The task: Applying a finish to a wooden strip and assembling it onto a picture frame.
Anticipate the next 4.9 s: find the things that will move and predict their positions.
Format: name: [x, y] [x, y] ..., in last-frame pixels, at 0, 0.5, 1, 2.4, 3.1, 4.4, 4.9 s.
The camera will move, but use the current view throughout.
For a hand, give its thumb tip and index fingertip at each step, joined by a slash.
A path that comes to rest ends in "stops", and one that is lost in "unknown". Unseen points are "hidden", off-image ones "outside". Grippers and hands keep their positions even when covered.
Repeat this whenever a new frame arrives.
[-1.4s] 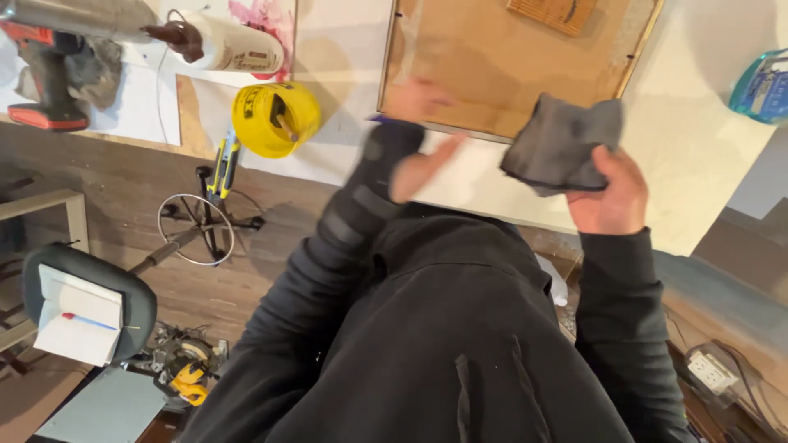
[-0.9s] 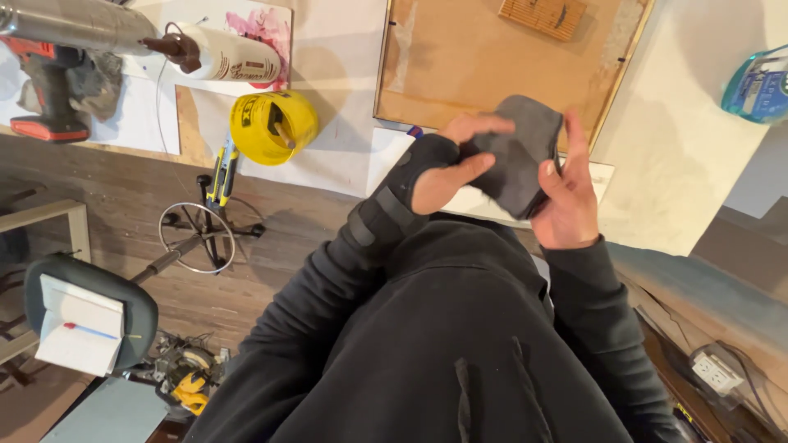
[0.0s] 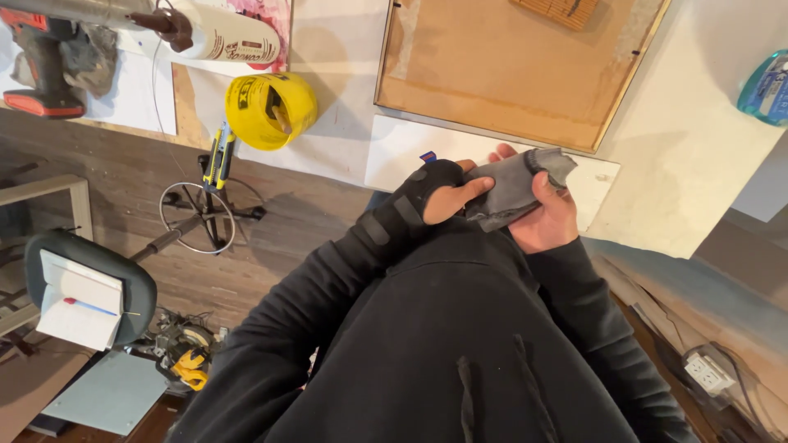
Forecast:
folded gray cloth: [515, 187] [556, 126] [543, 140] [463, 126] [434, 124] [443, 103] [623, 137]
left hand: [487, 180]/[471, 179] [364, 109]/[354, 104] [373, 112]/[363, 115] [371, 108]/[366, 114] [371, 106]/[367, 116] [373, 101]/[364, 105] [376, 100]/[365, 104]
right hand: [542, 172]/[520, 152] [558, 144]/[561, 125] [554, 162]/[537, 138] [470, 145]/[442, 130] [450, 144]/[426, 122] [440, 133]/[424, 123] [637, 153]/[612, 132]

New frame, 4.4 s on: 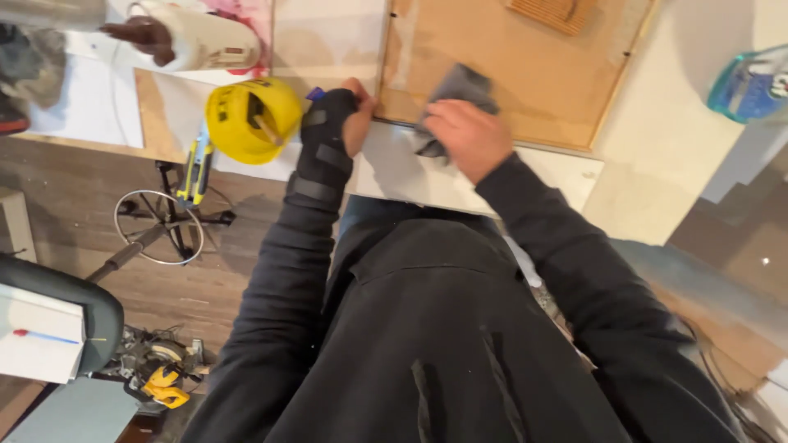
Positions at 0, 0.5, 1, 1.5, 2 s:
folded gray cloth: [453, 106] [625, 140] [606, 145] [601, 158] [479, 141]
right hand: [449, 136]/[434, 126] [637, 155]/[616, 135] [618, 168]/[600, 146] [610, 176]/[591, 161] [475, 155]/[458, 141]

